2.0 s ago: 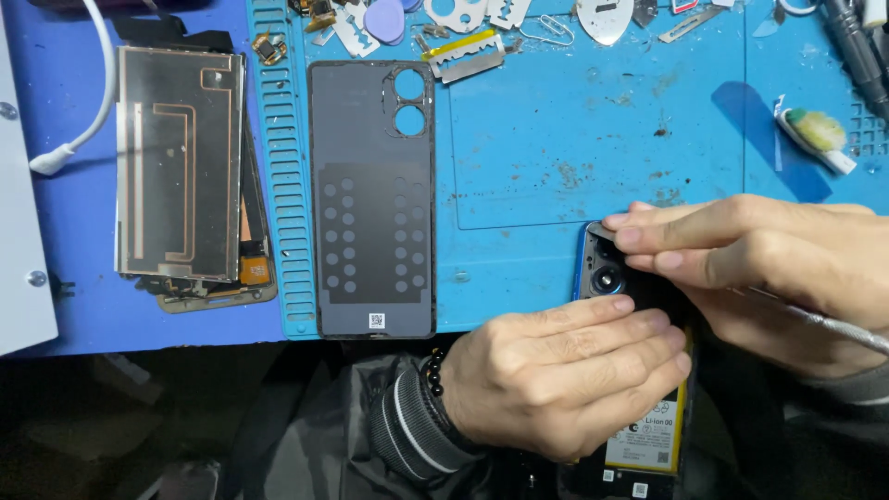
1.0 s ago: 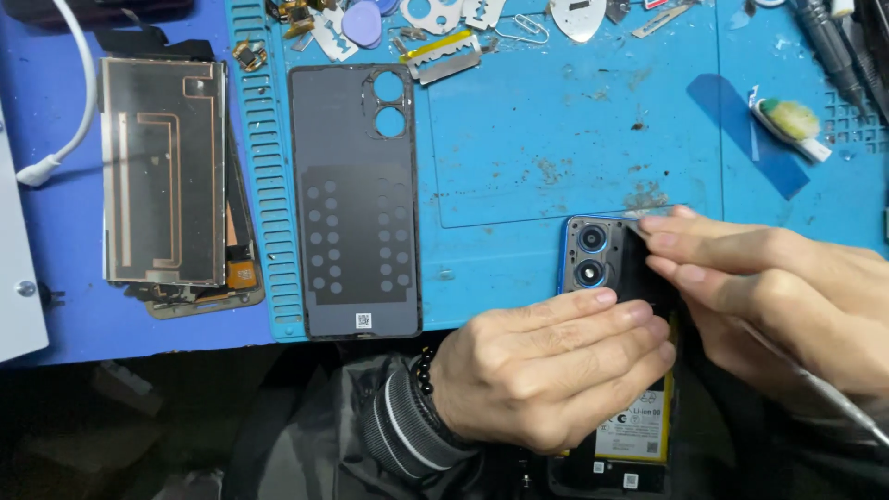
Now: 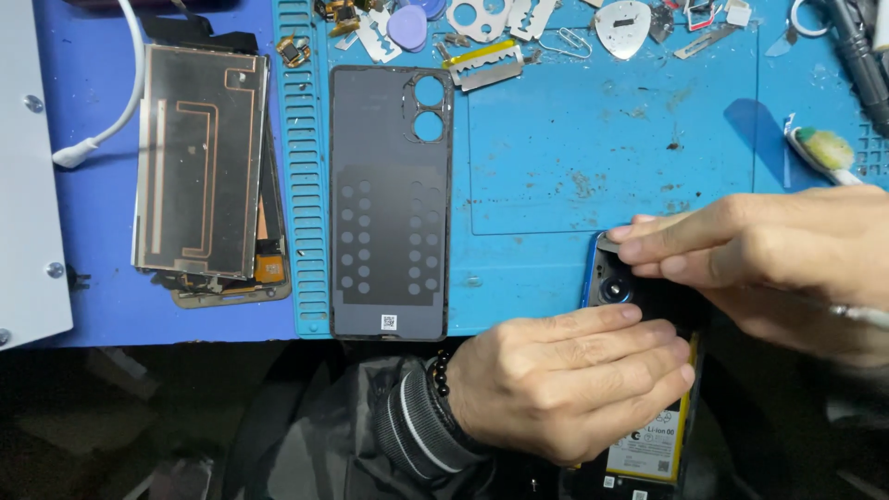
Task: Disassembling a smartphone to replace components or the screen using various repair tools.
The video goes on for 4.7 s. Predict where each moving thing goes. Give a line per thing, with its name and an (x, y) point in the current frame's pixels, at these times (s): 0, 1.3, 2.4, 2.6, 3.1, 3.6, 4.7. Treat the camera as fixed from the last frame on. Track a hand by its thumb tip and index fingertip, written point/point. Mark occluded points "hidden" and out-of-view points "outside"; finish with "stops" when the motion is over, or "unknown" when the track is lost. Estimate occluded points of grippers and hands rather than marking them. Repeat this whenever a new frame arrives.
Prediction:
opened blue smartphone with exposed battery: (639, 369) hidden (690, 341) (676, 337) (632, 334) stops
metal-handled scalpel blade tool: (764, 289) (699, 316) (855, 332) (880, 335) outside outside hidden
right hand: (685, 296)/(693, 296) (670, 268)/(680, 245) (805, 279)/(767, 277) (851, 274)/(765, 264) (821, 362)/(801, 326) (804, 371)/(793, 348) (875, 251)/(860, 246)

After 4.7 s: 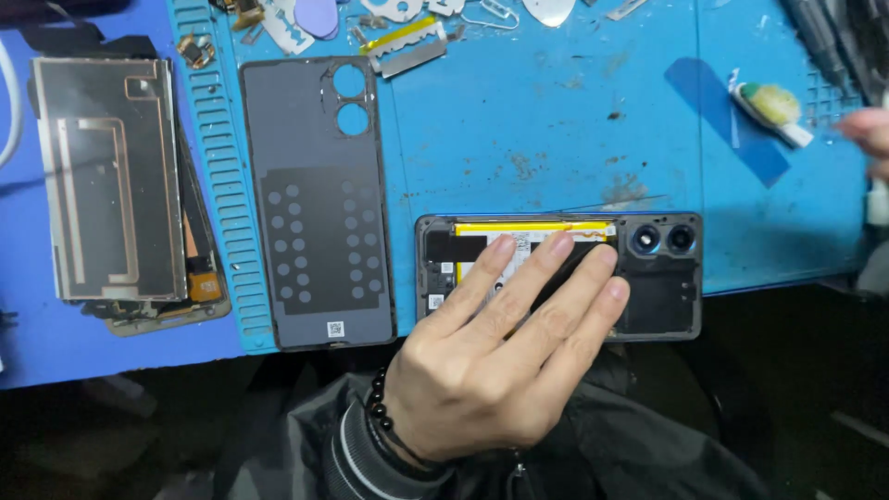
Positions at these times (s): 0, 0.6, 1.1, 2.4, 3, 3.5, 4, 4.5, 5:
metal-handled scalpel blade tool: hidden (878, 199) (863, 296) (819, 267) (795, 258) (773, 258) (777, 260) (769, 259) (771, 250)
left hand: (595, 321)/(613, 287) (598, 322)/(630, 281) (589, 314)/(618, 280) (592, 317)/(616, 280) (593, 316)/(612, 281) stops
right hand: (828, 192)/(813, 189) (817, 210)/(772, 200) (773, 269)/(771, 258) (746, 280)/(745, 286) (726, 276)/(744, 281) (713, 278)/(714, 287) (722, 287)/(712, 288) (715, 283)/(721, 290) (714, 270)/(720, 275)

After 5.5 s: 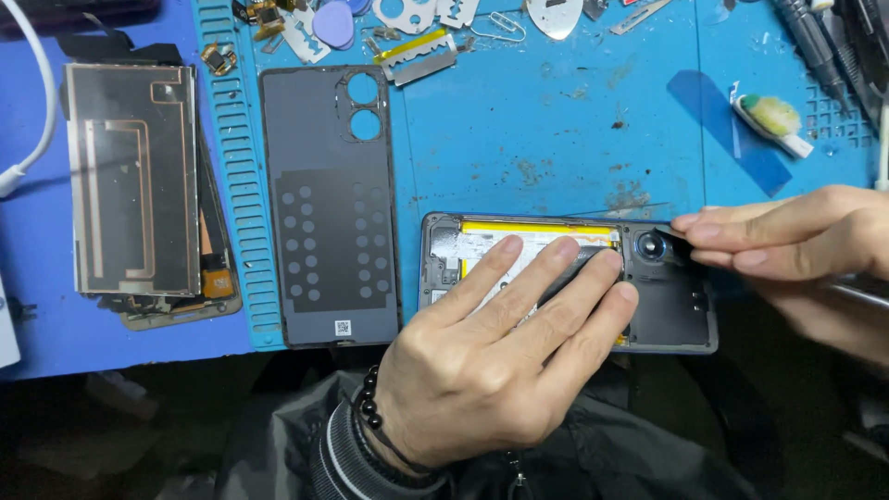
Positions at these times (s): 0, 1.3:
metal-handled scalpel blade tool: (808, 276) (758, 262)
left hand: (593, 324)/(621, 287) (583, 326)/(602, 292)
right hand: (728, 259)/(726, 267) (684, 278)/(703, 281)

